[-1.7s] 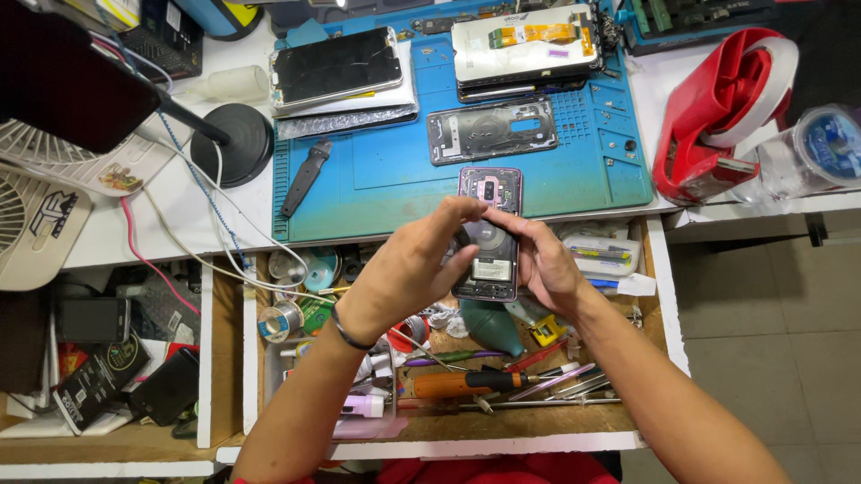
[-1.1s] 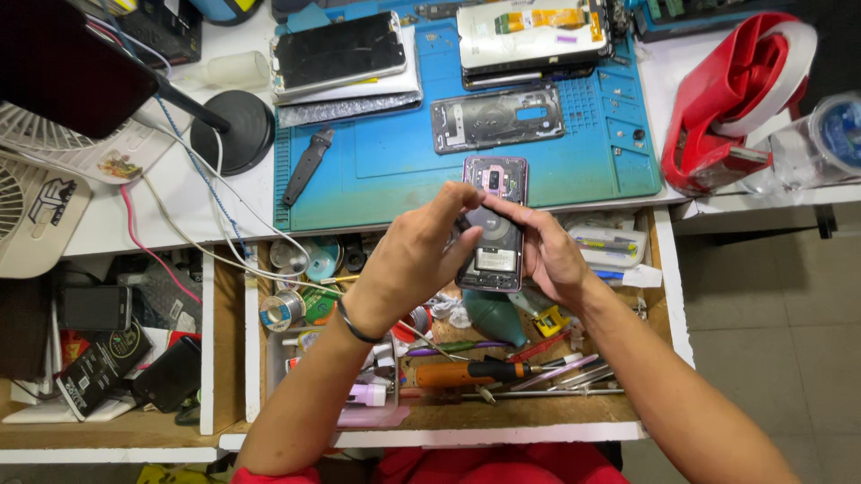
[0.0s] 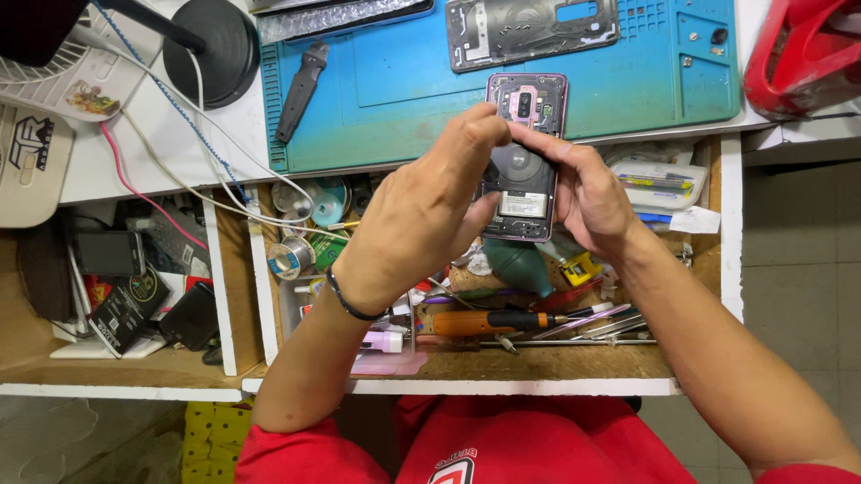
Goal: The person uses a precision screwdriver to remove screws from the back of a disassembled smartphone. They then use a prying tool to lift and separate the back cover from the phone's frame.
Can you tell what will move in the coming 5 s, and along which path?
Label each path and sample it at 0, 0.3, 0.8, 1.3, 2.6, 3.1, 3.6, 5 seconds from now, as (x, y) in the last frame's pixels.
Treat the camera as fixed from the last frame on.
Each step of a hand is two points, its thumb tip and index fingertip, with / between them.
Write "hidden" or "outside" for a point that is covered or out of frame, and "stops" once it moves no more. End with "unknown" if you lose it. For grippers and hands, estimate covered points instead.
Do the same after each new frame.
black precision screwdriver: hidden hidden hidden (497, 168) (489, 151) (470, 147) (468, 156) (483, 184)
left hand: (488, 200)/(499, 139) (478, 198)/(518, 139) (478, 181)/(511, 135) (485, 184)/(515, 133) (494, 168)/(502, 114) (482, 165)/(460, 137) (480, 173)/(455, 140) (491, 194)/(482, 144)
right hand: (554, 144)/(504, 125) (553, 144)/(506, 127) (566, 151)/(515, 148) (565, 147)/(517, 146) (571, 149)/(519, 145) (573, 151)/(524, 152) (570, 150)/(522, 146) (559, 175)/(520, 150)

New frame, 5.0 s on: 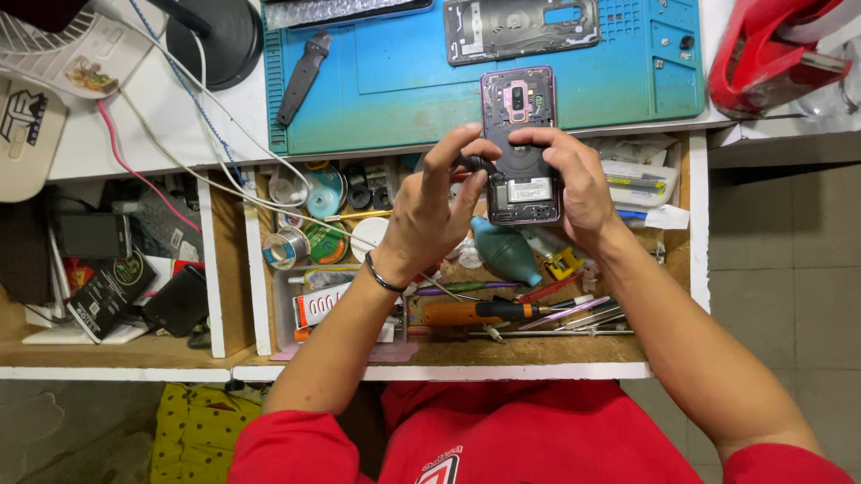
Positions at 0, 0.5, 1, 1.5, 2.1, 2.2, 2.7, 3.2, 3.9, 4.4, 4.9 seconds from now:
black precision screwdriver: (474, 163) (481, 163) (489, 164) (469, 150) (462, 150) (468, 155) (468, 157) (462, 151) (456, 150) (451, 146) (514, 168)
left hand: (481, 173)/(474, 124) (498, 179)/(524, 149) (495, 171)/(507, 137) (497, 157)/(472, 121) (487, 160)/(468, 124) (492, 165)/(486, 126) (482, 167)/(469, 126) (483, 164)/(463, 119) (479, 163)/(450, 111) (472, 155)/(418, 106) (528, 178)/(526, 161)
right hand: (542, 160)/(507, 139) (525, 163)/(505, 140) (525, 157)/(502, 133) (531, 158)/(506, 134) (528, 165)/(505, 135) (529, 165)/(505, 135) (526, 171)/(505, 137) (524, 172)/(502, 136) (525, 168)/(501, 137) (516, 157)/(512, 175) (510, 158)/(514, 176)

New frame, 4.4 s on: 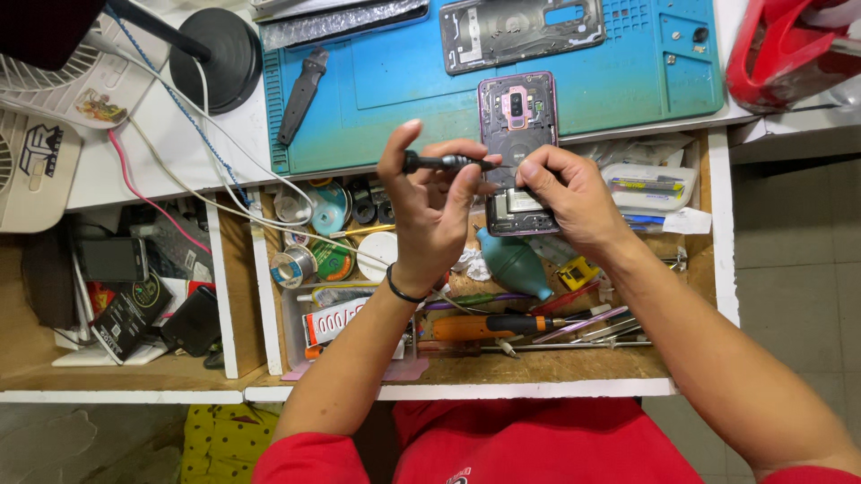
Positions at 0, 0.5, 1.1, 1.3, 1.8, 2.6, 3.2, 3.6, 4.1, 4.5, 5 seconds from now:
black precision screwdriver: (449, 161) (518, 179) (506, 168) (489, 145) (480, 11) (422, 154) (464, 167) (475, 177) (490, 189) (476, 180) (458, 170)
left hand: (472, 169)/(413, 122) (534, 189)/(531, 171) (515, 178)/(501, 178) (504, 143)/(513, 141) (495, 16)/(487, 24) (450, 159)/(404, 126) (487, 174)/(465, 141) (486, 191)/(505, 159) (500, 197)/(501, 166) (492, 186)/(490, 176) (482, 174)/(466, 159)
right hand: (521, 167)/(518, 186) (515, 169)/(520, 187) (526, 160)/(521, 178) (522, 160)/(509, 177) (545, 167)/(539, 99) (537, 165)/(578, 91) (538, 166)/(575, 90) (539, 163)/(578, 87) (538, 162)/(576, 86) (540, 167)/(575, 89) (537, 172)/(577, 92)

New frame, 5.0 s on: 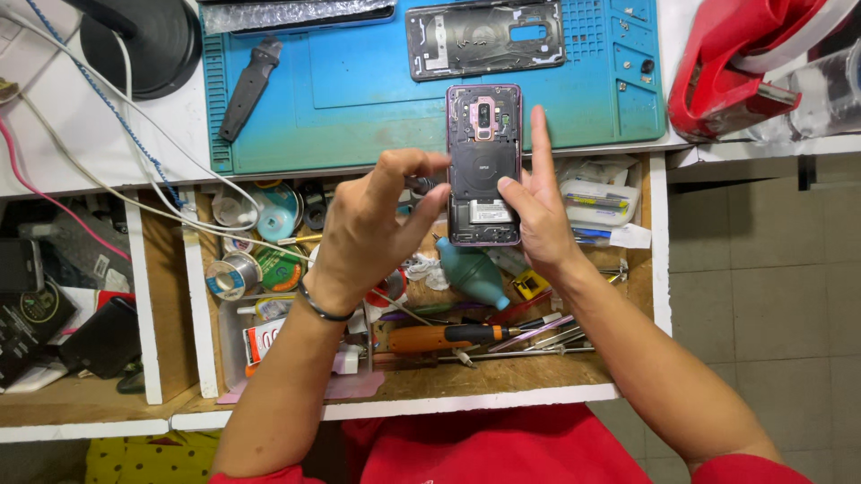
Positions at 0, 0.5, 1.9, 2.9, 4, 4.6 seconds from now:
black precision screwdriver: (424, 184) (417, 189) (397, 177) (382, 168) (451, 186) (345, 167)
left hand: (448, 190)/(433, 174) (442, 190)/(429, 173) (423, 177)/(399, 148) (403, 172)/(391, 135) (441, 195)/(442, 186) (364, 161)/(350, 135)
right hand: (498, 187)/(537, 112) (493, 184)/(533, 108) (495, 187)/(492, 123) (499, 183)/(534, 105) (498, 189)/(536, 111) (493, 199)/(466, 164)

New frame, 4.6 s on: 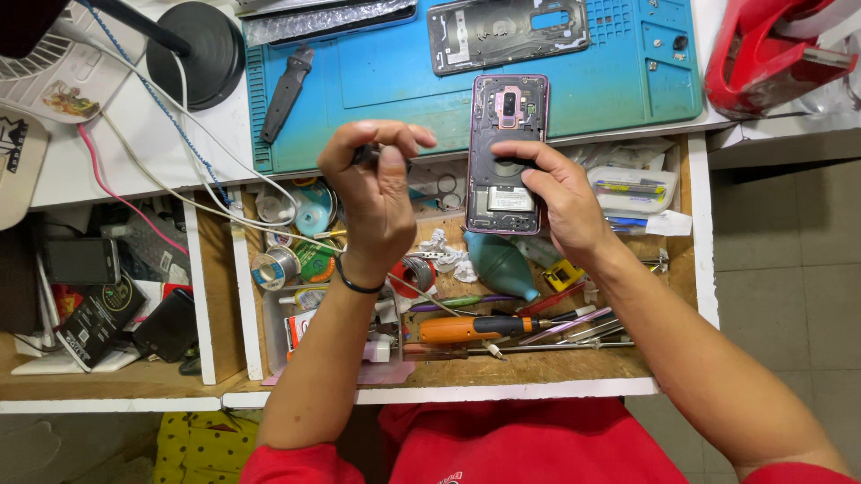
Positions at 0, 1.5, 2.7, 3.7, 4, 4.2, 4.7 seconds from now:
black precision screwdriver: (369, 155) (453, 168) (435, 166) (468, 178) (472, 178) hidden hidden
left hand: (387, 148)/(373, 124) (472, 175)/(474, 142) (468, 175)/(426, 154) (468, 186)/(475, 166) (469, 185)/(468, 178) (464, 186)/(467, 179) (459, 179)/(474, 174)
right hand: (518, 185)/(490, 152) (510, 192)/(494, 136) (541, 161)/(495, 132) (537, 168)/(498, 127) stops

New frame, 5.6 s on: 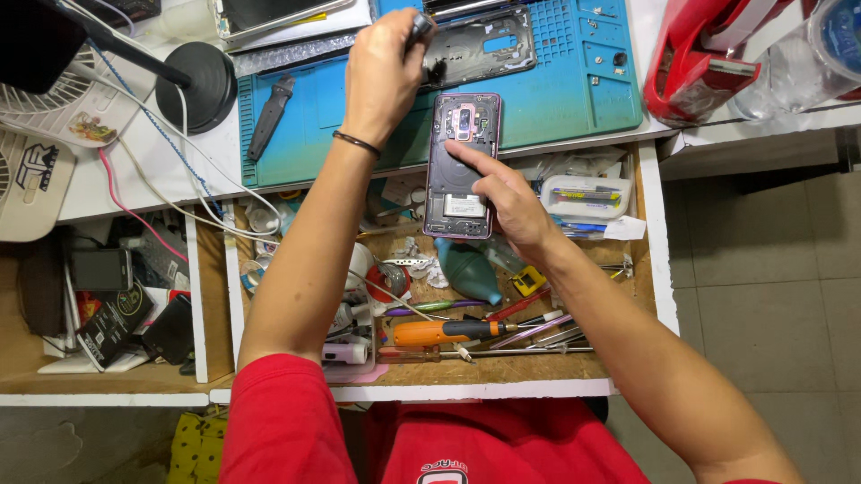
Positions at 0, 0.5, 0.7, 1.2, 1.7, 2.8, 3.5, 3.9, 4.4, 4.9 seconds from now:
purple smartphone with exposed internals: (463, 165) (462, 145) (481, 132) (403, 217) (443, 194) (450, 205) stops
black precision screwdriver: (418, 32) (382, 187) (375, 194) (300, 177) (355, 184) (388, 100) (398, 109) (434, 113) (438, 92) (438, 102)
left hand: (427, 35)/(420, 40) (418, 173)/(410, 209) (437, 192)/(392, 215) (368, 168)/(320, 198) (377, 160)/(396, 187) (412, 97)/(382, 60) (415, 108)/(398, 84) (429, 130)/(449, 101) (461, 105)/(442, 71) (465, 113)/(440, 70)
right hand: (476, 187)/(445, 146) (466, 185)/(501, 94) (476, 174)/(541, 88) (472, 165)/(391, 206) (444, 174)/(432, 183) (452, 199)/(441, 195) (452, 198)/(435, 194) stops

